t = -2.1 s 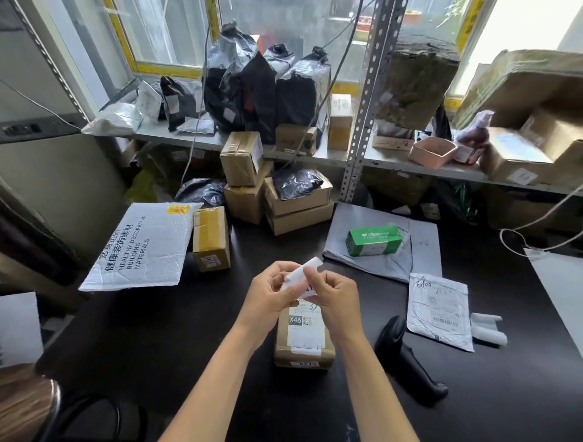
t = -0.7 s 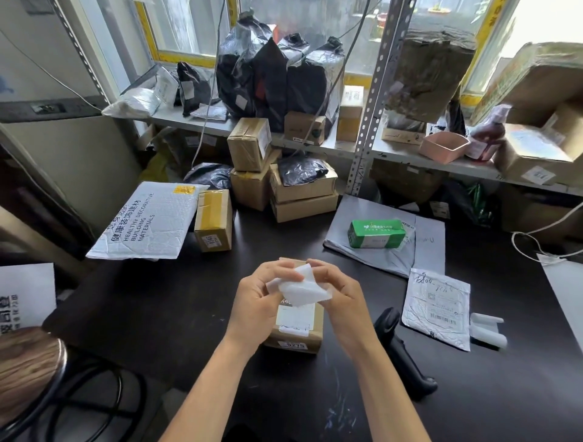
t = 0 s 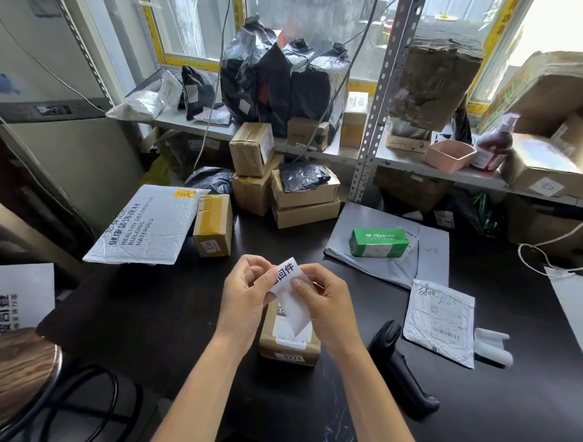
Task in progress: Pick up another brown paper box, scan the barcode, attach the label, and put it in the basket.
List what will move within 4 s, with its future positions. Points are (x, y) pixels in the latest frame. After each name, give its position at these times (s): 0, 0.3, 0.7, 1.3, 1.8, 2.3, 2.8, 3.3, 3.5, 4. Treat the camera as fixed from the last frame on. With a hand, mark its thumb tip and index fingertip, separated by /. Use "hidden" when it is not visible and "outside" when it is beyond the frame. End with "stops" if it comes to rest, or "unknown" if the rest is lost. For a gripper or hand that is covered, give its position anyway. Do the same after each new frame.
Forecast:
white strip of return labels: (291, 293) (295, 298) (294, 289) (293, 283) (303, 295) (346, 295) (363, 284) (358, 281) stops
white return sticker: hidden hidden hidden hidden hidden (263, 272) (286, 280) (289, 289) (285, 304) (292, 338)
left hand: (277, 269)/(274, 268) (293, 278)/(294, 270) (292, 268)/(290, 261) (276, 259)/(280, 258) (273, 269)/(279, 273) (247, 265)/(253, 267) (282, 284)/(285, 278) (288, 299)/(284, 274) (286, 296)/(264, 272) (283, 325)/(279, 315)
right hand: (289, 278)/(287, 274) (292, 275)/(282, 275) (293, 270)/(281, 269) (308, 268)/(293, 266) (320, 286)/(307, 287) (355, 293)/(348, 282) (342, 288)/(337, 292) (301, 291)/(299, 301) (295, 304)/(295, 314) (299, 329)/(304, 339)

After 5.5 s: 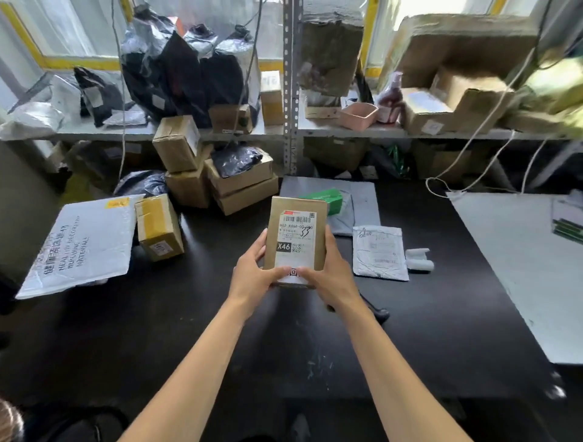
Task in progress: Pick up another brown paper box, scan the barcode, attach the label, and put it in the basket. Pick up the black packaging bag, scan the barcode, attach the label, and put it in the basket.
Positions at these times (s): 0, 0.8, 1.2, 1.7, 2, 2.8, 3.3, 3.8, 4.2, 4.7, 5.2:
brown cardboard box with X46 shipping label: (296, 240) outside outside outside outside outside outside outside hidden hidden hidden
white return sticker: (293, 273) outside outside outside outside outside outside outside hidden hidden hidden
left hand: (296, 270)/(270, 229) outside outside outside outside outside outside outside outside (299, 228)/(298, 117) (184, 188)/(189, 117)
right hand: (298, 269)/(324, 221) outside outside outside outside outside outside outside outside (495, 292)/(527, 184) (281, 183)/(298, 135)

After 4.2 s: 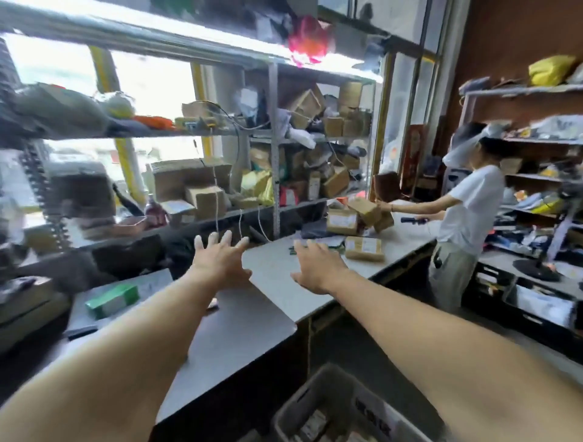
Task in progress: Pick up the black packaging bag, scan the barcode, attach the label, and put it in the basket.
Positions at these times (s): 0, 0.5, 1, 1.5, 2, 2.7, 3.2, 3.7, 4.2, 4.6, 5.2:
brown cardboard box with clear tape: hidden hidden outside outside outside (26, 296) (38, 319) (77, 394) (101, 418) stops
crumpled black packaging bag: hidden hidden outside outside outside (19, 306) (46, 373) (121, 412) stops
flat brown cardboard box: hidden (16, 322) (16, 322) (16, 322) (16, 322) (16, 322) (16, 322) (16, 322) (16, 322) (18, 330) (20, 358)
left hand: (252, 268)/(246, 233) (9, 265)/(1, 220) outside outside outside (5, 294)/outside (15, 316)/(5, 292) (21, 369)/(25, 334) (13, 322)/outside (18, 334)/(10, 304) (15, 369)/(6, 332)
right hand: (293, 270)/(298, 239) (110, 254)/(118, 219) (20, 265)/(33, 237) outside (0, 305)/outside (33, 295)/(25, 300) (30, 342)/(40, 343) (29, 314)/(30, 315) (28, 315)/(16, 293) (28, 327)/(13, 300) (23, 357)/(14, 330)

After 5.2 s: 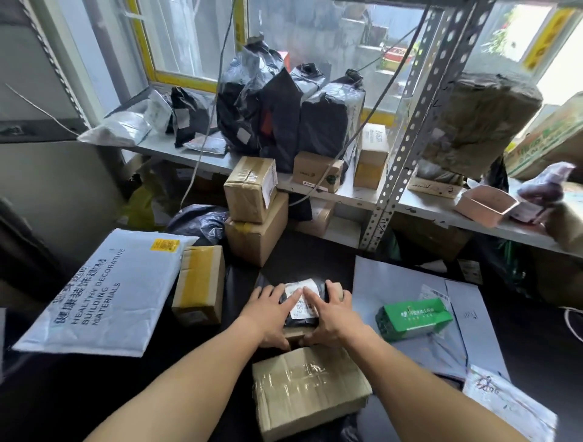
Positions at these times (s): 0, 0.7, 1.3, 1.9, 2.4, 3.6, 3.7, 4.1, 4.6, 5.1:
brown cardboard box with clear tape: (310, 389) (310, 389) (310, 389) (310, 389) (310, 389) (305, 390) (312, 380) (325, 364) (348, 395) (329, 395)
black packaging bag with white labels: (299, 301) (315, 340) stops
flat brown cardboard box: (297, 328) (334, 358) stops
large white printed padded mailer: (108, 292) (108, 292) (146, 301) (166, 324) (171, 352) (160, 336) stops
small box with yellow tape: (199, 283) (199, 283) (200, 293) (222, 349) (230, 363) (238, 364) stops
small white padded envelope: (512, 403) (512, 403) (512, 403) (512, 403) (512, 403) (517, 432) (518, 434) outside outside outside
left hand: (289, 345)/(299, 284) (178, 307)/(178, 238) (143, 299)/(138, 252) (161, 348)/(180, 290) (196, 363)/(211, 303) outside/(371, 410) outside/(375, 396) (400, 419)/(382, 405) outside/(377, 432) outside
right hand: (300, 340)/(305, 286) (183, 308)/(196, 242) (159, 295)/(169, 253) (176, 352)/(198, 304) (237, 371)/(265, 312) outside/(481, 419) outside/(480, 418) outside/(470, 433) outside outside

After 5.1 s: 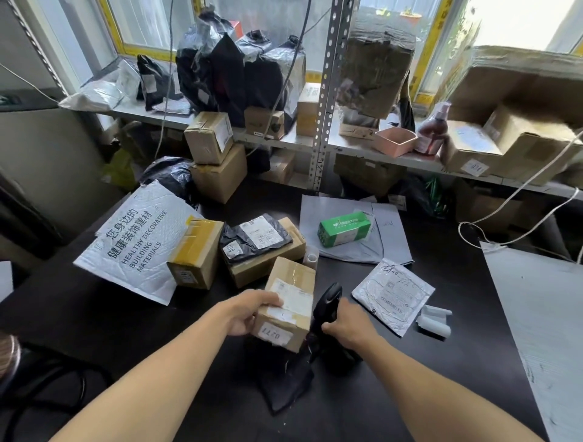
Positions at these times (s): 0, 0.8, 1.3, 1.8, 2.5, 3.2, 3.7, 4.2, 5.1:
white strip of return labels: (311, 259) hidden hidden hidden hidden (305, 273) (301, 251) (249, 261) (235, 259)
brown cardboard box with clear tape: (286, 303) (298, 248) (294, 238) (296, 236) (277, 285) (261, 299) (259, 301) (254, 303) (254, 303)
black handheld barcode scanner: (330, 324) (294, 290) (259, 261) (277, 253) (335, 295) (296, 291) stops
left hand: (284, 309)/(282, 309) (274, 231)/(270, 231) (274, 220)/(268, 221) (275, 217)/(269, 219) (247, 274)/(251, 283) (227, 286)/(234, 291) (228, 289)/(222, 289) (257, 262)/(250, 253) (233, 252)/(232, 255)
right hand: (324, 323)/(339, 311) (301, 294)/(309, 296) (296, 276)/(300, 277) (308, 270)/(319, 273) (340, 319)/(343, 305) (301, 283)/(300, 262) (290, 256)/(296, 245) (243, 245)/(237, 261) (242, 245)/(250, 251)

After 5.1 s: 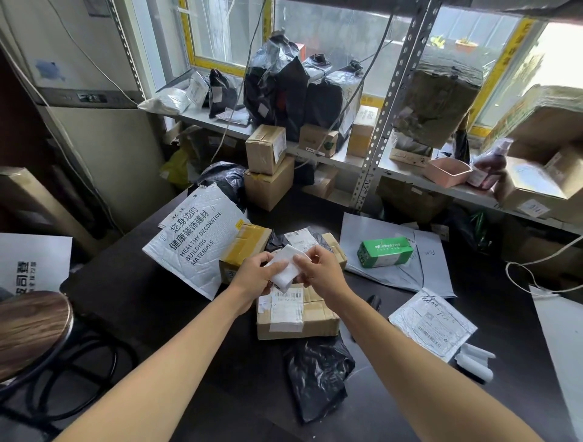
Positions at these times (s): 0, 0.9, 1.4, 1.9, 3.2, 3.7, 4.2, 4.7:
white strip of return labels: (286, 267) (276, 279) (273, 280) (276, 271) (318, 261) (308, 289) (307, 273) (313, 282)
white return sticker: hidden hidden hidden hidden (269, 243) (277, 255) (280, 289) (261, 301)
left hand: (288, 261)/(286, 264) (277, 269)/(272, 267) (273, 257)/(267, 257) (275, 248)/(271, 250) (255, 239)/(262, 242) (278, 256)/(278, 263) (273, 284)/(269, 279) (261, 282)/(266, 283)
right hand: (297, 255)/(303, 262) (278, 260)/(275, 267) (273, 258)/(272, 264) (274, 249)/(271, 253) (351, 249)/(345, 252) (290, 252)/(288, 272) (287, 284)/(289, 293) (269, 302)/(269, 310)

